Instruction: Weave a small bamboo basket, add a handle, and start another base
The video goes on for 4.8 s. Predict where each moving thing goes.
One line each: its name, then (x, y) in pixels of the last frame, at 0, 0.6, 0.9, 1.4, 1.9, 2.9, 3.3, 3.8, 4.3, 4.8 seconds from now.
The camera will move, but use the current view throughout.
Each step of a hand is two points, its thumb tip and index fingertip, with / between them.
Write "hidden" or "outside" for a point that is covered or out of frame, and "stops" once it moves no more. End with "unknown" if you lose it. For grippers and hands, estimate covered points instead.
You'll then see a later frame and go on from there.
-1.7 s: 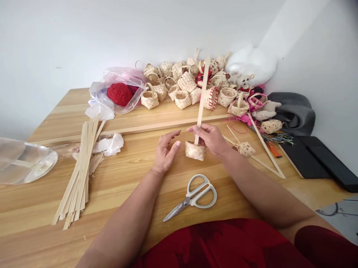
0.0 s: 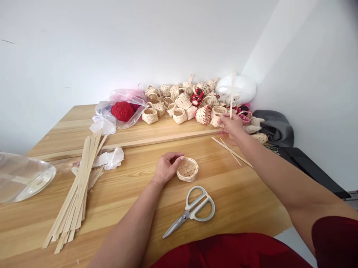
flat bamboo strip: (232, 93) (203, 102) (201, 105) (186, 114) (212, 93) (226, 70) (213, 115) (203, 113) (214, 112) (228, 115)
woven basket with red-striped rim: (204, 115) (200, 114) (201, 114) (200, 117) (212, 95) (210, 88) stops
left hand: (184, 157)/(184, 156) (184, 156)/(184, 157) (183, 156)/(184, 156) (183, 156)/(184, 156) (183, 156)/(184, 156) (183, 155)/(184, 157) (193, 172)/(190, 155) (196, 181)/(186, 149) (196, 182)/(188, 152) (197, 183)/(190, 152)
right hand: (218, 115)/(221, 116) (198, 118)/(203, 110) (204, 121)/(202, 113) (207, 122)/(204, 122) (223, 101)/(220, 99) (214, 100)/(213, 105) (205, 134)/(200, 139) (202, 138)/(195, 145) (201, 140)/(196, 142) (202, 140)/(197, 140)

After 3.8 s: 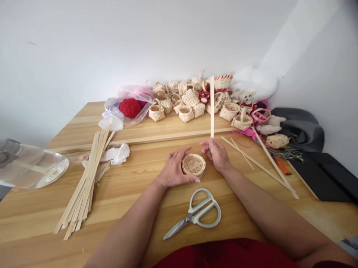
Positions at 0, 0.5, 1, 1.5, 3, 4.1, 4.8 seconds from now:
flat bamboo strip: (212, 109) (224, 108) (241, 113) (243, 115) (242, 124) (241, 121) (255, 215)
left hand: (201, 183)/(192, 148) (201, 184)/(194, 151) (202, 186)/(196, 152) (204, 186)/(195, 156) (191, 157)/(189, 159) (199, 172)/(195, 151) (187, 147)/(188, 154)
right hand: (210, 137)/(201, 144) (208, 140)/(202, 142) (209, 140)/(204, 140) (208, 140)/(204, 140) (195, 152)/(195, 147) (198, 149)/(199, 150) (195, 153)/(189, 150)

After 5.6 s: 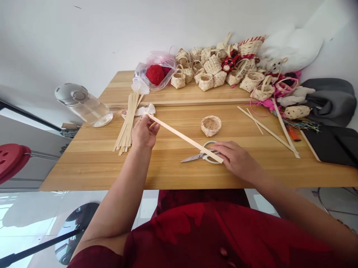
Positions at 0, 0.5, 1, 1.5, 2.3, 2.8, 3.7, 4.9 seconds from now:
flat bamboo strip: (185, 138) (170, 135) (167, 133) (149, 145) (155, 171) (155, 165) (156, 158) (137, 153)
white-handled scissors: (204, 155) (209, 153) (230, 137) (222, 128) (188, 140) (183, 141) (186, 145) (170, 132)
left hand: (148, 112)/(148, 115) (134, 121)/(137, 121) (114, 122)/(123, 122) (48, 135)/(89, 133) (163, 140)/(161, 132) (161, 134)/(159, 131) (169, 144)/(166, 139) (155, 133)/(155, 132)
right hand: (220, 154)/(209, 149) (224, 158)/(219, 155) (212, 146)/(211, 148) (199, 140)/(202, 143) (181, 155)/(190, 151) (177, 150)/(183, 150) (180, 155)/(189, 154) (163, 138)/(173, 137)

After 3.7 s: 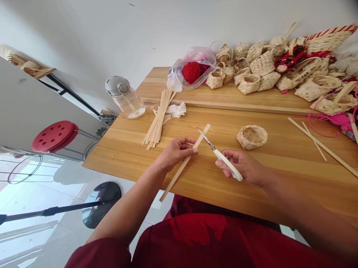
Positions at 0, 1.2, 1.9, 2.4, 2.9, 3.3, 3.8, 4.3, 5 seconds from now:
flat bamboo strip: (185, 162) (164, 151) (176, 165) (187, 170) (187, 169) (180, 165) (188, 150) stops
white-handled scissors: (219, 154) (200, 135) (205, 144) (203, 148) (203, 149) (207, 147) (224, 161) (223, 160) (220, 160)
left hand: (202, 150)/(197, 143) (186, 134)/(185, 133) (190, 133)/(188, 129) (197, 136)/(191, 132) (197, 136)/(190, 133) (195, 138)/(190, 135) (189, 152)/(191, 148) (192, 155)/(192, 151) (189, 156)/(190, 151)
right hand: (214, 165)/(221, 166) (195, 142)/(204, 142) (199, 151)/(206, 155) (198, 156)/(204, 159) (197, 156)/(205, 161) (201, 155)/(207, 157) (225, 171)/(231, 173) (223, 172)/(233, 174) (223, 174)/(232, 172)

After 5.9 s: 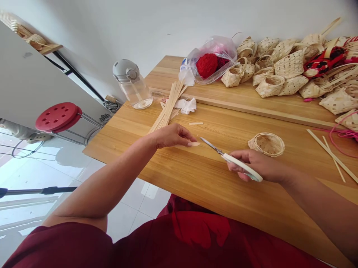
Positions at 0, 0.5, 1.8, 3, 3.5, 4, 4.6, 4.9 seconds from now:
flat bamboo strip: (192, 144) (198, 154) (190, 132) (197, 137) (197, 142) (203, 145) (183, 136) (176, 130)
white-handled scissors: (228, 157) (225, 150) (230, 146) (231, 143) (233, 140) (224, 142) (236, 133) (229, 170)
left hand: (195, 148)/(195, 144) (195, 118)/(192, 123) (202, 126)/(198, 130) (192, 128)/(197, 133) (196, 133)/(198, 138) (203, 133)/(202, 141) (192, 131)/(189, 135) (193, 135)/(189, 132)
right hand: (227, 167)/(232, 170) (210, 172)/(215, 162) (206, 156)/(212, 152) (210, 153)/(217, 151) (211, 154)/(218, 150) (202, 155)/(212, 151) (216, 148)/(226, 145) (221, 187)/(223, 183)

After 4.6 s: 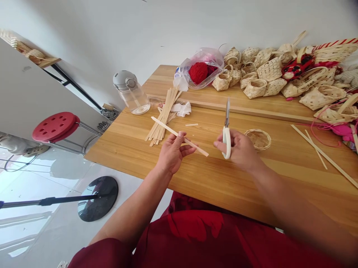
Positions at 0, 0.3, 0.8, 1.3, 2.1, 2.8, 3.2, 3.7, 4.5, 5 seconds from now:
flat bamboo strip: (180, 136) (173, 131) (175, 131) (178, 132) (177, 134) (179, 134) (177, 132) (184, 134) stops
white-handled scissors: (227, 130) (223, 164) (224, 173) (224, 174) (223, 174) (222, 172) (227, 172) (228, 178) stops
left hand: (188, 131)/(186, 135) (188, 135)/(185, 132) (191, 134)/(187, 132) (194, 137)/(189, 135) (191, 137)/(188, 135) (191, 137)/(188, 135) (188, 136)/(187, 134) (196, 140)/(194, 137) stops
right hand: (211, 145)/(219, 142) (217, 179)/(219, 176) (219, 187)/(220, 185) (217, 187)/(220, 187) (216, 184)/(219, 187) (214, 178)/(222, 185) (224, 179)/(225, 186) (226, 190)/(234, 193) (221, 190)/(229, 194) (219, 189)/(231, 191)

